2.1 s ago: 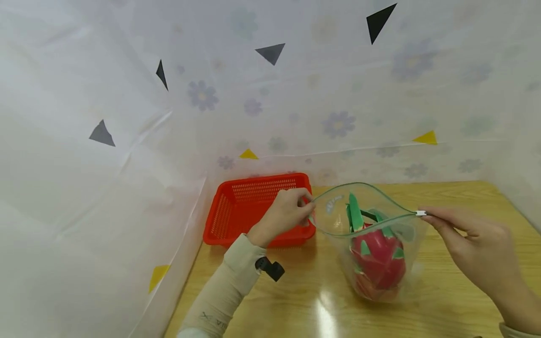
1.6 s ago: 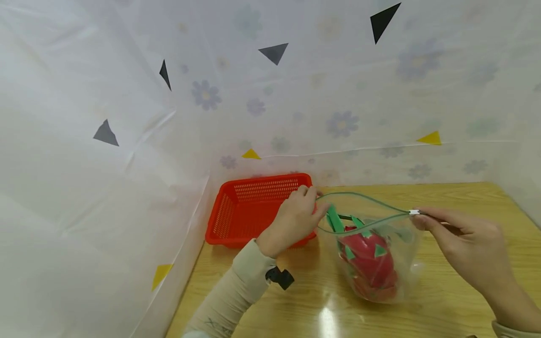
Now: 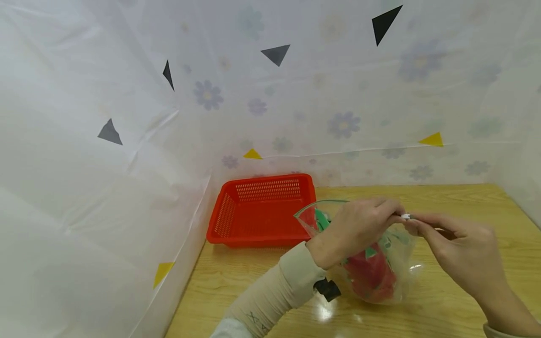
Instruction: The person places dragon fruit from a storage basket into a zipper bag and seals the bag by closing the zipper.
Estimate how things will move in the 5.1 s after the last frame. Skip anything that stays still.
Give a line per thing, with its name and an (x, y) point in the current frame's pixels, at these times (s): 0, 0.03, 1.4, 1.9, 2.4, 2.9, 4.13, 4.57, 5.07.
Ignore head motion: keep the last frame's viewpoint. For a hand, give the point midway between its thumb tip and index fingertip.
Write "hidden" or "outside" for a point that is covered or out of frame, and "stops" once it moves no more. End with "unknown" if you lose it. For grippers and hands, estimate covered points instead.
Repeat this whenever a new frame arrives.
clear zipper bag with green print, containing dragon fruit: (370, 255) (370, 255) (372, 254) (374, 253) (376, 252) (377, 252) (376, 252) (379, 252) (384, 252)
left hand: (406, 220) (406, 220) (357, 213) (344, 212) (336, 210) (327, 209) (313, 216) (351, 242) (360, 238)
right hand: (416, 223) (416, 224) (427, 224) (431, 225) (436, 225) (444, 222) (448, 223) (449, 228) (450, 242)

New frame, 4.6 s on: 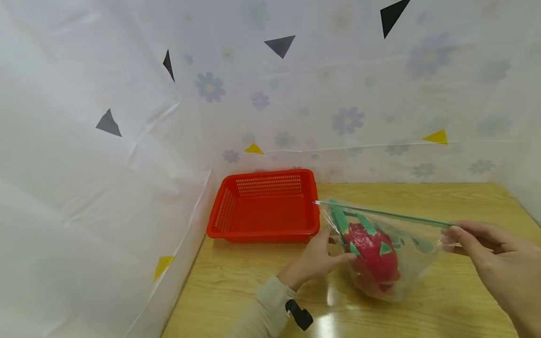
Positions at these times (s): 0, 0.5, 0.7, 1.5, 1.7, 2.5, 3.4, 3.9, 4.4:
clear zipper bag with green print, containing dragon fruit: (383, 250) (388, 250) (389, 251) (404, 250) (408, 251) (396, 270) (385, 258) (375, 247) (380, 255)
left hand: (353, 240) (363, 235) (365, 234) (385, 237) (385, 233) (362, 229) (357, 218) (366, 226) (371, 239)
right hand: (455, 227) (455, 241) (450, 249) (418, 253) (418, 250) (427, 251) (398, 244) (380, 230) (403, 250)

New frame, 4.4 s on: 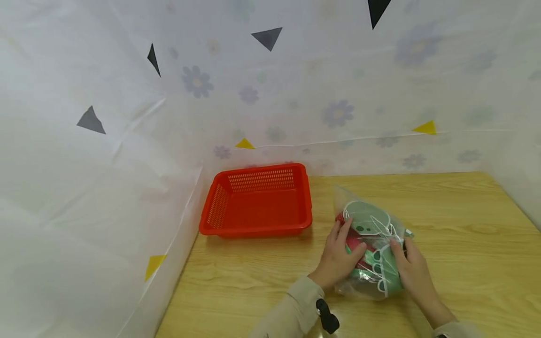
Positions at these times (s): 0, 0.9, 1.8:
clear zipper bag with green print, containing dragon fruit: (372, 246) (367, 247) (354, 254)
left hand: (362, 230) (336, 232) unknown
right hand: (394, 240) (392, 228) (375, 248)

